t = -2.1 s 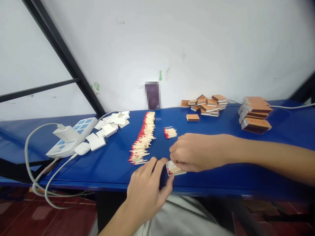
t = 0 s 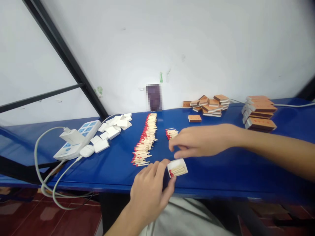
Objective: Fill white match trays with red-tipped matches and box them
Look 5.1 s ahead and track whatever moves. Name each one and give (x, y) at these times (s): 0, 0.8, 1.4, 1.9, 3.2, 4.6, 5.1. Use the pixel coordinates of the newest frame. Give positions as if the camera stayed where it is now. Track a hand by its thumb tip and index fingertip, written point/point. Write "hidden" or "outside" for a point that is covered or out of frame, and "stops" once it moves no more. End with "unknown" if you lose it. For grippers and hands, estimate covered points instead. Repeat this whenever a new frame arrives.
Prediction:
right hand: (179, 157)/(177, 155) (179, 137)/(177, 137) (179, 139)/(179, 142) (180, 142)/(179, 144) (178, 140)/(179, 142) (177, 142)/(178, 145) (180, 144)/(182, 146)

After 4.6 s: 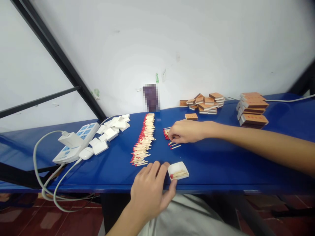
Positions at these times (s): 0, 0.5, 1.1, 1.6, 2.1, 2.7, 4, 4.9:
right hand: (175, 141)/(176, 143) (177, 142)/(180, 144) (175, 148)/(178, 145) (178, 148)/(176, 146) (178, 148)/(176, 146) (179, 147)/(175, 145) (178, 144)/(176, 144) (175, 136)/(175, 138)

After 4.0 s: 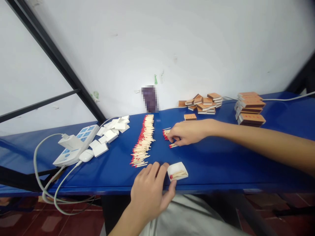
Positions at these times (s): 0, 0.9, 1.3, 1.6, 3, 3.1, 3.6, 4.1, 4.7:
right hand: (177, 144)/(176, 145) (174, 137)/(174, 138) (174, 137)/(176, 139) (174, 137)/(176, 139) (176, 140)/(179, 144) (176, 139)/(179, 144) (175, 141)/(179, 144) (174, 137)/(173, 140) (173, 138)/(175, 139)

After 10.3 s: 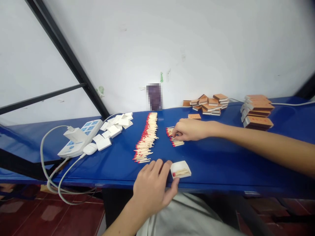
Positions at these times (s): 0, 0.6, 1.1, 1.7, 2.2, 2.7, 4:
right hand: (178, 138)/(182, 141) (181, 147)/(182, 144) (180, 147)/(177, 147) (178, 144)/(177, 147) (177, 143)/(178, 146) (177, 145)/(177, 146) (177, 142)/(177, 142)

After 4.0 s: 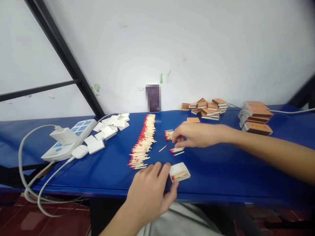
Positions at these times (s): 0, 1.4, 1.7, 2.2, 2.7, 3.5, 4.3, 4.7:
right hand: (177, 147)/(176, 147) (176, 141)/(170, 146) (178, 141)/(171, 147) (179, 147)/(182, 150) (178, 150)/(183, 153) (179, 156)/(175, 150) (180, 152)/(179, 153) (181, 153)/(180, 153)

